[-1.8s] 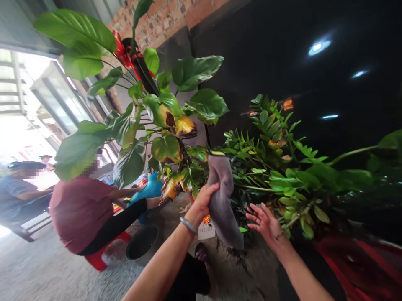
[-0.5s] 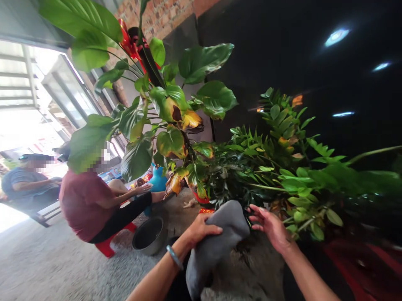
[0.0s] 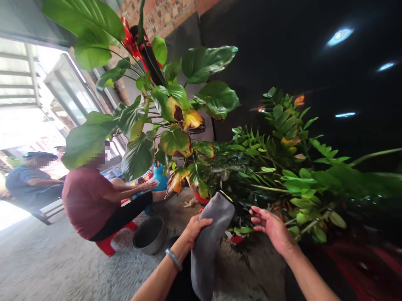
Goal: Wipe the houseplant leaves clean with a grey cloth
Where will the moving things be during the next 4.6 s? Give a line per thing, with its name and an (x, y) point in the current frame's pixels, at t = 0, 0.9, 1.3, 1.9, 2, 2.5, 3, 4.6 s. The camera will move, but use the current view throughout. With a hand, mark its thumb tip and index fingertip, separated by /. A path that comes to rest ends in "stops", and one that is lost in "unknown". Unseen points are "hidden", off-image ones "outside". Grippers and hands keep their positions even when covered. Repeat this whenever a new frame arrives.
grey cloth: (208, 239) (201, 201) (213, 225) (226, 201) (225, 174) (227, 202) (235, 243) (249, 242)
left hand: (215, 219)/(214, 219) (198, 185)/(198, 187) (215, 210)/(214, 207) (230, 194)/(228, 191) (227, 169)/(224, 168) (232, 188)/(229, 186) (242, 231)/(242, 224) (240, 217)/(243, 223)
right hand: (258, 211)/(253, 208) (258, 211)/(255, 205) (260, 212)/(255, 207) (260, 210)/(255, 206) (260, 209)/(254, 205) (263, 205)/(257, 206) (263, 207)/(258, 204) (245, 234)/(247, 231)

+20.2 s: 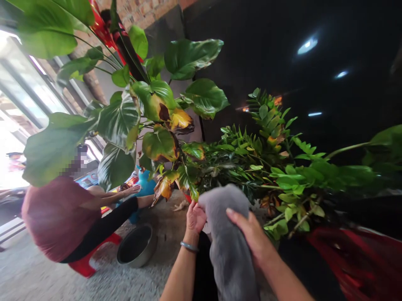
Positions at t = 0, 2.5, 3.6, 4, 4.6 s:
grey cloth: (228, 240) (224, 247) (240, 252) (243, 257) (242, 247)
left hand: (196, 198)/(201, 198) (196, 197)/(205, 199) (225, 226)/(220, 223) unknown
right hand: (226, 208)/(226, 209) (217, 229)/(219, 229) (237, 239)/(241, 229) (231, 246)/(233, 230) (235, 238)/(235, 232)

